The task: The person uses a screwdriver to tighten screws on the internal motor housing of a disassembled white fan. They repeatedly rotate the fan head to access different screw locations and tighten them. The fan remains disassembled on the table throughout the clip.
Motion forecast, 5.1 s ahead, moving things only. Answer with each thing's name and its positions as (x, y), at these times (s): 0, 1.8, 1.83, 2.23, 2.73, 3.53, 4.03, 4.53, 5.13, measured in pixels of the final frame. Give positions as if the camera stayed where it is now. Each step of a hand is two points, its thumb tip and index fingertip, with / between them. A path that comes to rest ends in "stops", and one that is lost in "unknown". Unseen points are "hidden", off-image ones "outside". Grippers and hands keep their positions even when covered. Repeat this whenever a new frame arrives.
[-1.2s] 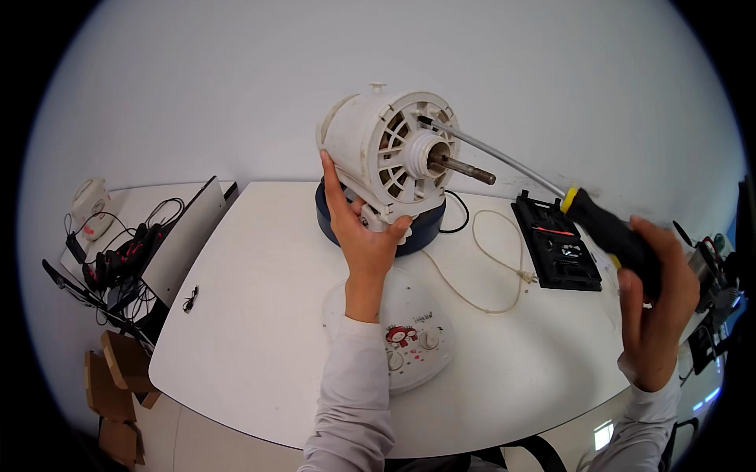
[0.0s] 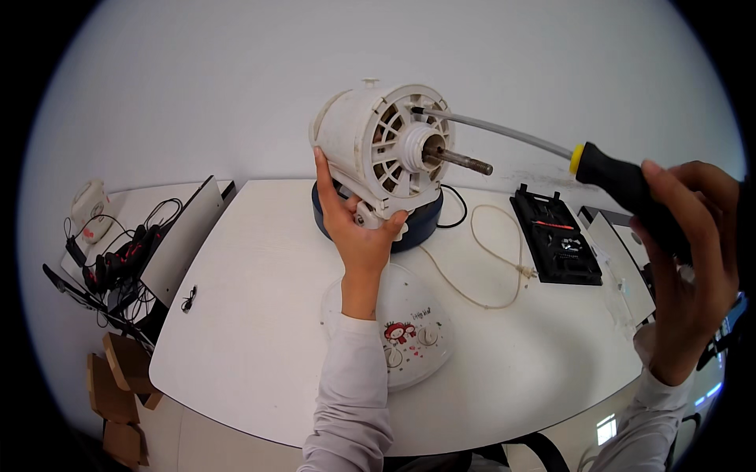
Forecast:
white disassembled table fan: (382, 153) (379, 151) (379, 152) (374, 153) (357, 159) (355, 161) (348, 156) (377, 248) (377, 248)
black and yellow screwdriver: (582, 162) (562, 182) (561, 182) (545, 205) (538, 226) (529, 232) (625, 283) (600, 316) (590, 327)
small silver screw: (412, 110) (418, 108) (418, 109) (432, 109) (468, 111) (445, 109) hidden hidden hidden
left hand: (413, 215)/(317, 152) (409, 214)/(313, 149) (410, 214)/(313, 148) (399, 213)/(311, 152) (348, 215)/(332, 176) (347, 223)/(345, 179) (356, 195)/(308, 153) (547, 272)/(554, 249) (479, 300)/(479, 297)
right hand: (637, 226)/(646, 175) (612, 284)/(647, 228) (611, 286)/(646, 231) (590, 316)/(630, 265) (563, 337)/(607, 286) (560, 343)/(597, 268) (658, 312)/(649, 288) (627, 321)/(617, 317) (620, 330)/(606, 325)

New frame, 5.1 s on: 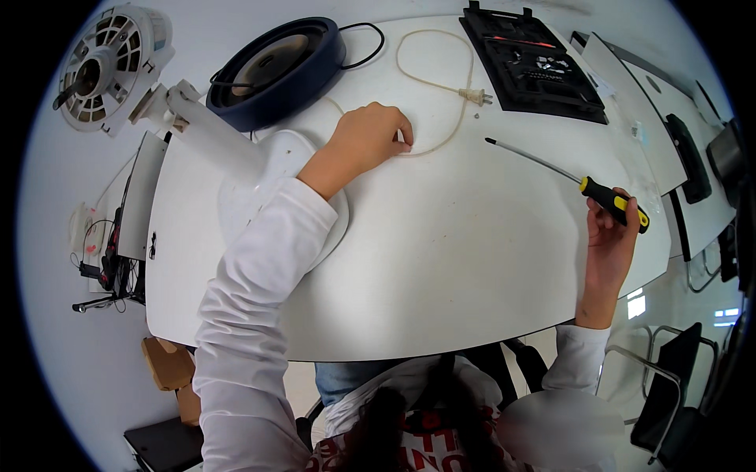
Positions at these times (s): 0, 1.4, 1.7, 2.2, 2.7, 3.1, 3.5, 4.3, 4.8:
black and yellow screwdriver: (587, 186) (484, 247) (474, 241) (458, 253) (414, 250) (634, 154) hidden hidden hidden
small silver screw: hidden (258, 194) (245, 209) (234, 218) (220, 210) hidden hidden hidden hidden
left hand: (401, 147)/(403, 143) (238, 194)/(265, 180) (226, 210)/(251, 195) (218, 221)/(242, 204) (205, 218)/(230, 193) (200, 225)/(228, 178) (333, 317)/(355, 294) outside outside
right hand: (635, 202)/(614, 187) (574, 302)/(548, 236) (569, 286)/(536, 229) (550, 319)/(527, 246) (465, 358)/(504, 249) (651, 279)/(624, 239) unknown

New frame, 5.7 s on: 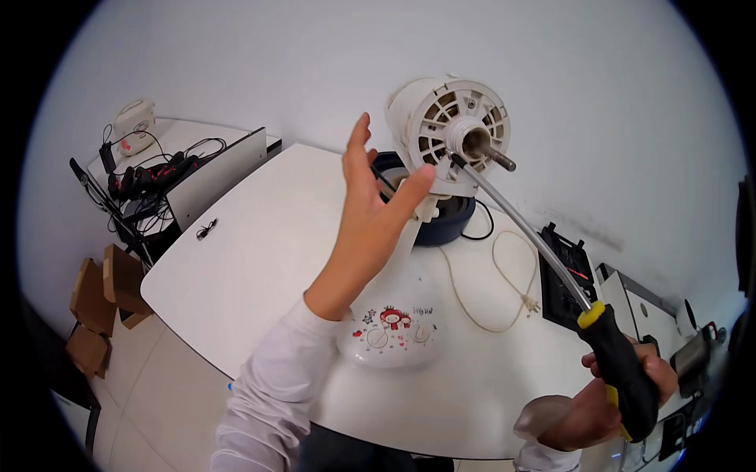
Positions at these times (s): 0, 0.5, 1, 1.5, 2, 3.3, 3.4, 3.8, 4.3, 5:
black and yellow screwdriver: (594, 319) (567, 262) (569, 257) (566, 248) (563, 235) (580, 245) (575, 244) (589, 242) (575, 243) (560, 246)
small silver screw: (450, 153) (439, 129) (438, 131) (432, 128) (424, 125) (441, 132) (439, 131) (447, 132) (437, 131) (430, 127)
left hand: (429, 173)/(364, 121) (453, 173)/(389, 128) (453, 173)/(386, 133) (455, 175)/(393, 138) (461, 176)/(398, 136) (461, 180)/(395, 138) (465, 181)/(400, 139) (466, 182)/(403, 140) (463, 182)/(400, 141) (463, 182)/(397, 138)
right hand: (614, 411)/(659, 342) (581, 369)/(628, 300) (589, 359)/(633, 292) (579, 360)/(658, 271) (612, 394)/(684, 328) (635, 376)/(669, 307) (604, 382)/(677, 305) (633, 351)/(676, 296) (621, 364)/(664, 313) (573, 380)/(649, 336)

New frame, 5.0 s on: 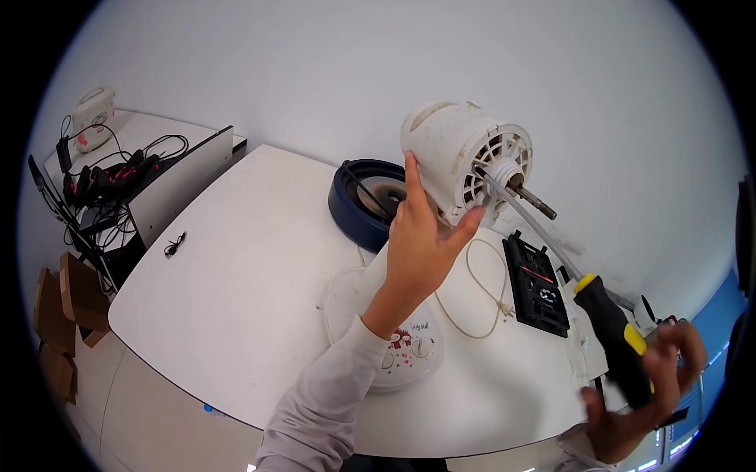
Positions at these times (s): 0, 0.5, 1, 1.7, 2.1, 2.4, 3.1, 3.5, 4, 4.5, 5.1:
black and yellow screwdriver: (586, 286) (578, 288) (590, 281) (596, 278) (600, 282) (596, 282) (594, 287) (593, 289) (598, 281) (585, 293) (596, 263)
right hand: (593, 380)/(652, 348) (587, 375)/(628, 355) (626, 377)/(657, 316) (627, 369)/(661, 342) (626, 370)/(661, 351) (637, 346)/(653, 304) (604, 363)/(650, 321) (595, 369)/(650, 328) (622, 345)/(661, 305) (601, 365)/(632, 318) (618, 319)/(642, 278)

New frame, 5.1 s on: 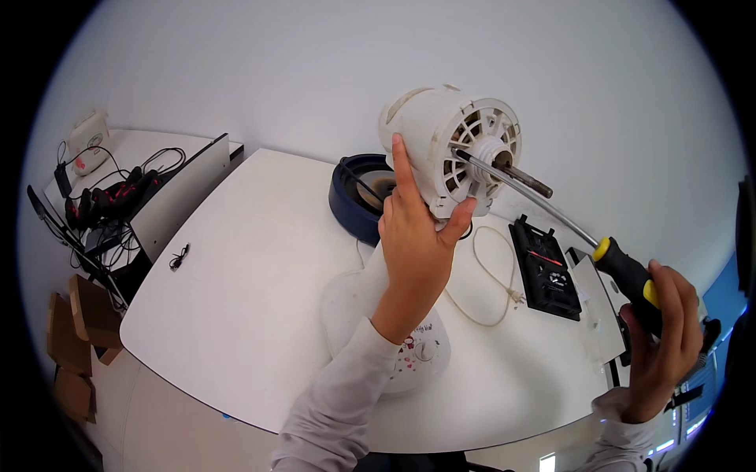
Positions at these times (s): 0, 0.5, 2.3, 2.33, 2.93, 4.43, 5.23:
white disassembled table fan: (449, 156) (454, 159) (469, 170) (468, 170) (463, 169) (483, 175) (485, 175)
black and yellow screwdriver: (604, 250) (606, 268) (617, 288) (611, 288) (585, 285) (608, 300) (583, 282)
small silver screw: (456, 151) (467, 157) (477, 176) (473, 176) (457, 170) (465, 169) (454, 169)
left hand: (480, 200)/(394, 143) (488, 205)/(409, 148) (483, 221)/(423, 156) (482, 220)/(419, 155) (471, 216)/(404, 147) (467, 208)/(441, 126) (459, 203)/(450, 135)
right hand: (629, 308)/(653, 265) (624, 344)/(658, 293) (632, 340)/(651, 299) (631, 331)/(650, 299) (639, 354)/(669, 320) (663, 367)/(673, 321) (636, 357)/(658, 309)

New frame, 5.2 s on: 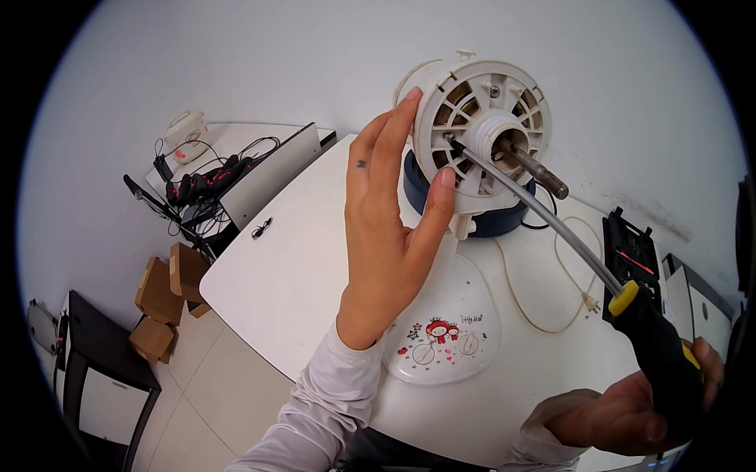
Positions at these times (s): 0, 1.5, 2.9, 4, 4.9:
white disassembled table fan: (475, 142) (470, 143) (461, 141) (500, 142) (500, 133)
black and yellow screwdriver: (626, 300) (633, 368) (517, 226) (591, 284) (624, 323)
small silver screw: (450, 139) (432, 133) (432, 133) (432, 133) (291, 119)
left hand: (448, 176)/(416, 103) (466, 185)/(389, 115) (486, 218)/(473, 183) (484, 185)/(451, 142) (505, 195)/(445, 136)

